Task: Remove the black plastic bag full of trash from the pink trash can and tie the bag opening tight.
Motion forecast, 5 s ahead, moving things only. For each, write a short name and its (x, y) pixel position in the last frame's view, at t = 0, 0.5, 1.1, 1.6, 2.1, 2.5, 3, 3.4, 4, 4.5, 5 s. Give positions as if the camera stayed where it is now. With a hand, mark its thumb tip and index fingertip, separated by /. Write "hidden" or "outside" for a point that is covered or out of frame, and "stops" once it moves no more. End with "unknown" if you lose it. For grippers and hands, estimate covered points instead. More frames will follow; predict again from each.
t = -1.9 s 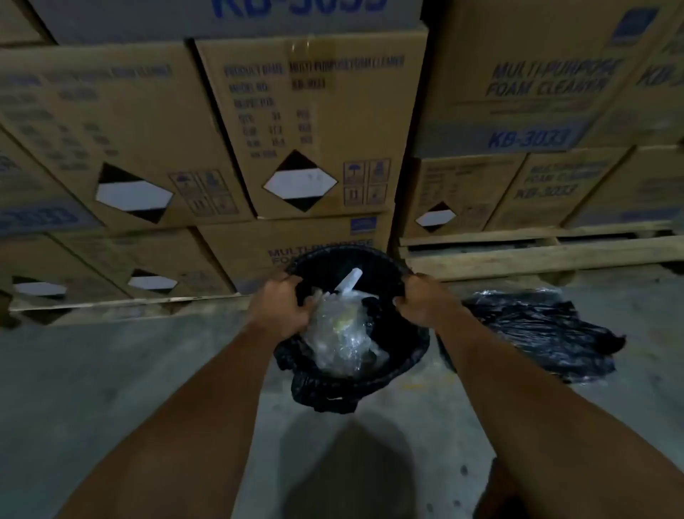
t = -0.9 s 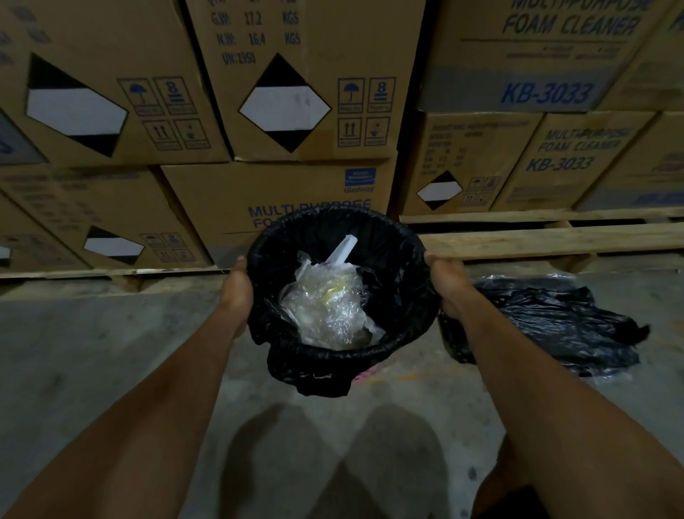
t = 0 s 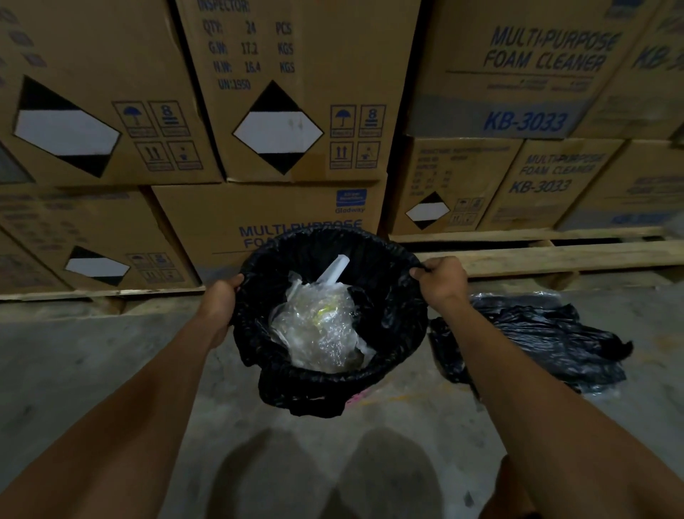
left hand: (243, 280)/(254, 283) (247, 268)/(242, 271) (249, 266)/(258, 282) (249, 277)/(235, 268) (256, 277)/(251, 275) (235, 278)/(236, 284) (247, 279)/(262, 307) (228, 294)/(224, 286) (225, 257)/(229, 264) (230, 244)/(238, 250) (223, 233)/(229, 234)
right hand: (412, 268)/(420, 281) (412, 273)/(415, 268) (410, 275)/(415, 281) (403, 262)/(403, 257) (397, 267)/(400, 257) (404, 264)/(410, 253) (402, 265)/(402, 256) (403, 267)/(403, 256) (420, 248)/(417, 260) (412, 231)/(401, 225) (414, 230)/(403, 226)

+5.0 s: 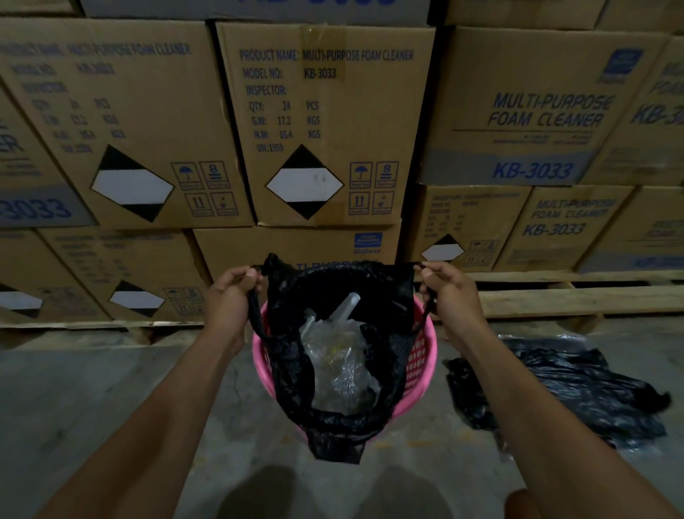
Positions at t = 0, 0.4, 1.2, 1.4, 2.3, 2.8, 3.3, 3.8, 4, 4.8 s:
black plastic bag filled with trash: (340, 353) (339, 337) (335, 337) (331, 337) (334, 339) (334, 345) stops
left hand: (253, 271)/(258, 272) (238, 253)/(243, 256) (257, 223)/(260, 224) (269, 229)/(268, 219) (325, 242)/(331, 240) (329, 253)/(331, 241) (338, 256)/(335, 250) (346, 276)/(345, 267) (339, 277)/(343, 275) (338, 282)/(342, 271)
right hand: (426, 271)/(415, 267) (436, 263)/(426, 262) (411, 240)/(414, 253) (399, 232)/(395, 238) (359, 257)/(358, 255) (357, 257)/(355, 257) (343, 277)/(342, 275) (353, 274)/(349, 273) (349, 275)/(347, 276) (350, 274)/(348, 268)

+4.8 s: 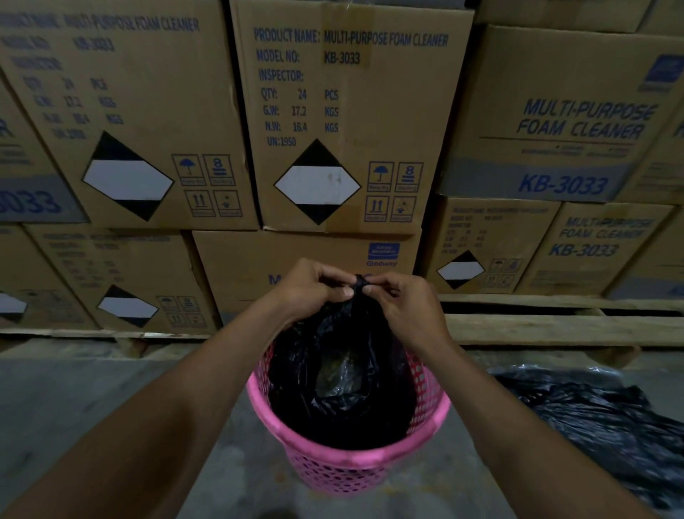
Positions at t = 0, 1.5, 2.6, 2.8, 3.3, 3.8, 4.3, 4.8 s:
left hand: (350, 295)/(356, 282) (318, 302)/(319, 294) (319, 318)/(328, 312) (326, 293)/(328, 288) (344, 302)/(340, 293) (352, 319)/(358, 317) (349, 315)/(353, 310) (321, 332)/(327, 329)
right hand: (365, 286)/(363, 279) (375, 306)/(374, 302) (387, 319)/(377, 313) (376, 303)/(372, 296) (354, 330)/(355, 322) (369, 313)/(361, 305) (365, 308)/(363, 308) (384, 334)/(383, 339)

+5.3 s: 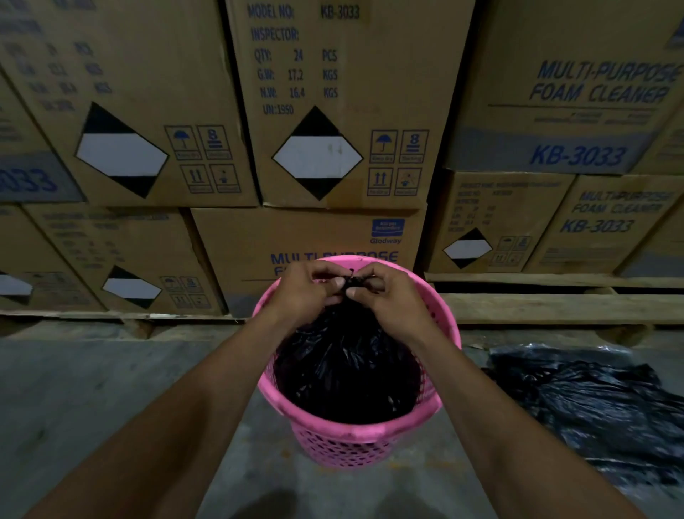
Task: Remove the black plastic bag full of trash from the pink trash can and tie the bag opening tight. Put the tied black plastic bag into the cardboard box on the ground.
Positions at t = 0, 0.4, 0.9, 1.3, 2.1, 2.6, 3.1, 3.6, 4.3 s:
black plastic bag filled with trash: (347, 358) (348, 357) (345, 350) (347, 209) hidden hidden hidden hidden outside
left hand: (340, 284)/(347, 278) (283, 324)/(271, 282) (268, 334)/(257, 299) (247, 289)/(230, 279) unknown
right hand: (351, 294)/(353, 285) (355, 284)/(351, 283) (371, 260)/(366, 260) (382, 115)/(369, 114) unknown

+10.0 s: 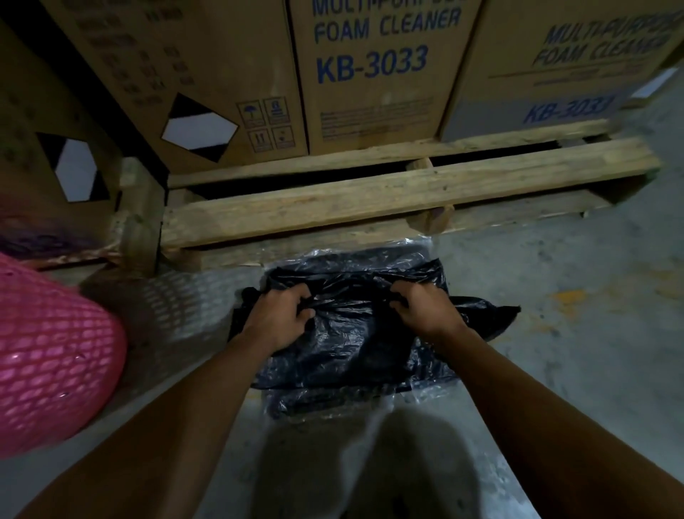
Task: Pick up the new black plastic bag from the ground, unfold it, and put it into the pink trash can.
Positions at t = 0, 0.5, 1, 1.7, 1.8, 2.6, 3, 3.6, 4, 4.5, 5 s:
empty black plastic bag: (355, 326) (331, 274) (112, 131) hidden hidden outside outside outside outside outside outside
left hand: (313, 310)/(308, 297) (256, 251)/(260, 239) outside unknown
right hand: (393, 301)/(391, 288) (375, 234)/(366, 226) outside unknown

